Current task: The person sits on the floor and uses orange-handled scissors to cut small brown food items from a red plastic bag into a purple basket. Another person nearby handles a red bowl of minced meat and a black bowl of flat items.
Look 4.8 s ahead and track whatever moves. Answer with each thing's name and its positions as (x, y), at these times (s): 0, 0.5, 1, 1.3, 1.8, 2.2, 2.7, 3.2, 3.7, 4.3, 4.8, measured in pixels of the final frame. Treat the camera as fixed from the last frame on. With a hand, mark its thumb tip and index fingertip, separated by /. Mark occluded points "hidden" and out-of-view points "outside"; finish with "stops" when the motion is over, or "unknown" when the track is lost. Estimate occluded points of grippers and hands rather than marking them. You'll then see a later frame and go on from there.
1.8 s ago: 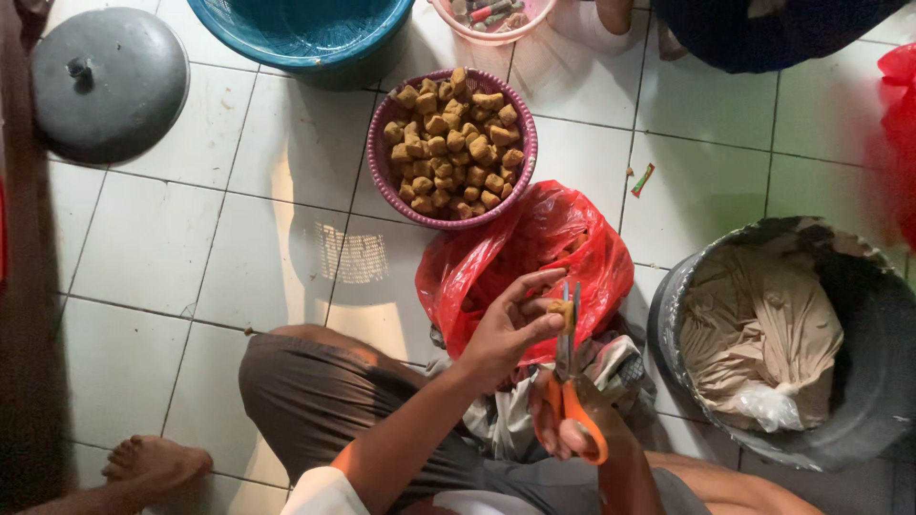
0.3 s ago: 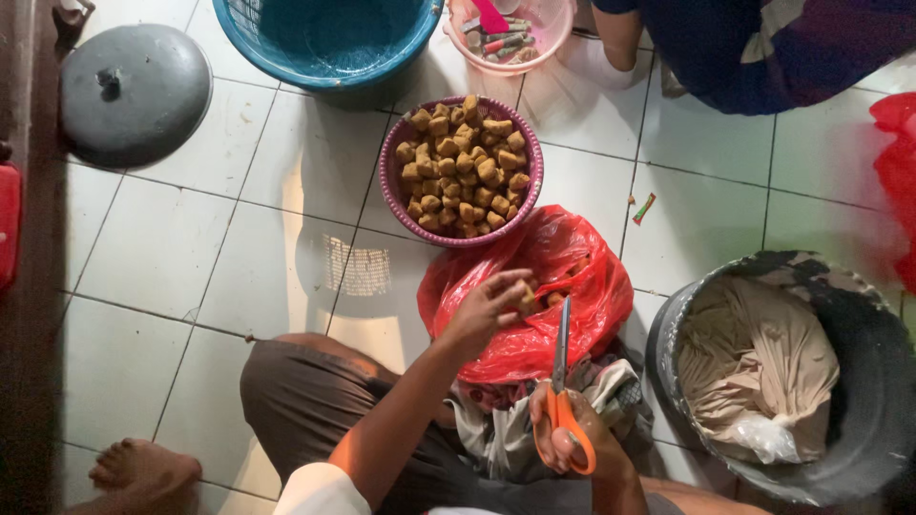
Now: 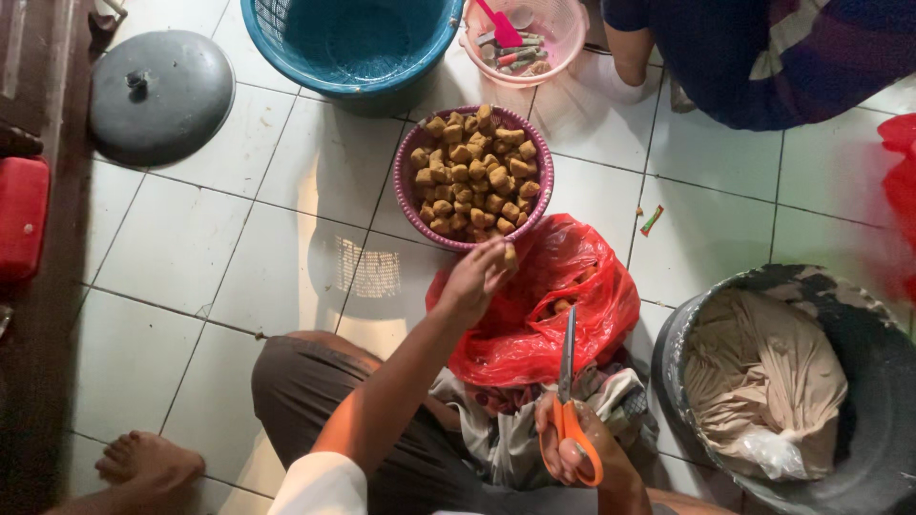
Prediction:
orange-handled scissors: (564, 405) (574, 399) (565, 406) (573, 409) (570, 398) (573, 418) (578, 406) (598, 396) (588, 381) (569, 420) (582, 403)
small brown fried tofu piece: hidden hidden hidden hidden (535, 283) (565, 315) (496, 207) hidden hidden hidden hidden
small brown fried tofu piece: hidden hidden hidden hidden hidden hidden hidden hidden hidden (562, 307) (503, 216)
left hand: (502, 239)/(508, 231) (512, 309)/(512, 305) (512, 319)/(518, 308) (514, 327)/(521, 319) (530, 292)/(542, 274) (563, 321)/(577, 315) (498, 215)/(496, 203) (518, 299)/(506, 277) (521, 311)/(517, 318) (552, 304)/(573, 300) (496, 222)/(517, 226)
right hand: (569, 439)/(545, 422) (576, 439)/(552, 420) (562, 444)/(544, 427) (573, 452)/(553, 432) (603, 447)/(540, 419) (604, 448)/(535, 449) (578, 449)/(555, 433) (597, 436)/(575, 422) (588, 419)/(566, 405) (605, 438)/(534, 443) (595, 444)/(561, 435)

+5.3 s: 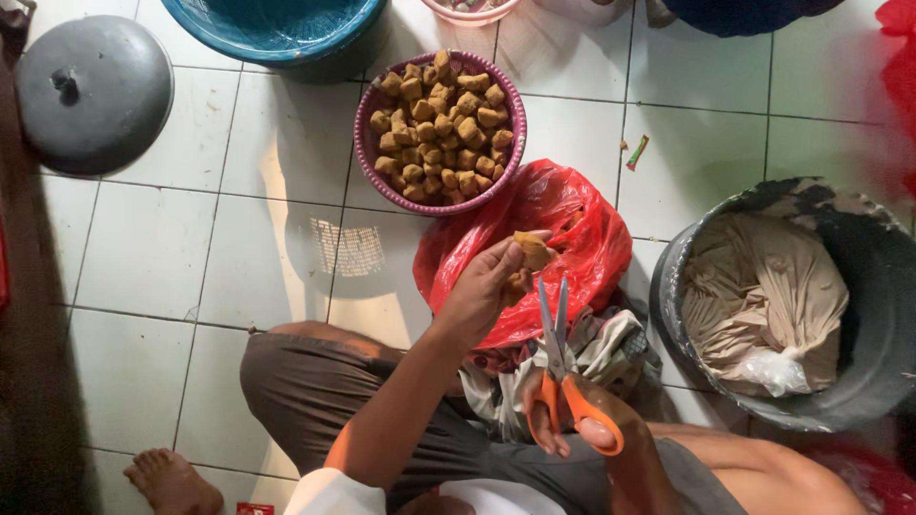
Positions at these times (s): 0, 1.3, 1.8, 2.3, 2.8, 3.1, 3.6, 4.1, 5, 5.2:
orange-handled scissors: (558, 376) (541, 360) (549, 389) (549, 366) (570, 344) (576, 343) (560, 349) (556, 377) (572, 351) (584, 346)
small brown fried tofu piece: (515, 285) (503, 217) (541, 300) (541, 306) hidden hidden hidden hidden hidden hidden
small brown fried tofu piece: hidden hidden hidden hidden hidden hidden (498, 263) (533, 271) (386, 52) (386, 52)
left hand: (518, 242)/(548, 233) (493, 222)/(504, 203) (533, 303)/(536, 247) (536, 314)/(534, 269) (513, 240)/(515, 246) (507, 279)/(503, 280) (508, 263)/(508, 258) (532, 270)/(548, 267) (512, 258)/(513, 274) (504, 281)/(499, 284)
right hand: (588, 383)/(530, 406) (569, 398)/(521, 390) (595, 429)/(518, 412) (567, 364)/(531, 387) (588, 347)/(551, 367) (566, 382)/(556, 368) (562, 393)/(539, 374) (586, 385)/(522, 400) (570, 393)/(552, 381) (579, 387)/(564, 372)

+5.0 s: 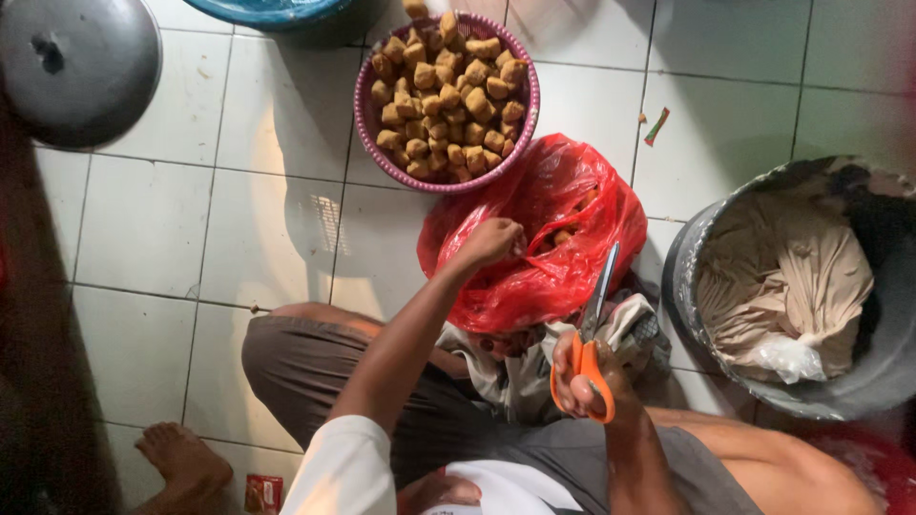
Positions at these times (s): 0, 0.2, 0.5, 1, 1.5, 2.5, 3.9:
orange-handled scissors: (585, 343) (599, 338) (612, 341) (568, 348) (585, 380) (626, 335) (564, 370)
small brown fried tofu piece: hidden hidden hidden (521, 223) (575, 310) hidden hidden
left hand: (522, 239)/(522, 256) (512, 261)/(506, 263) (532, 240)/(516, 240) (516, 237)/(527, 218) (563, 309)/(575, 305) (532, 222)/(514, 222) (547, 289)/(564, 253)
right hand: (583, 387)/(563, 372) (593, 381)/(576, 363) (606, 386)/(591, 366) (601, 399)/(533, 374) (628, 400)/(560, 411) (623, 382)/(600, 360) (605, 411)/(526, 395)

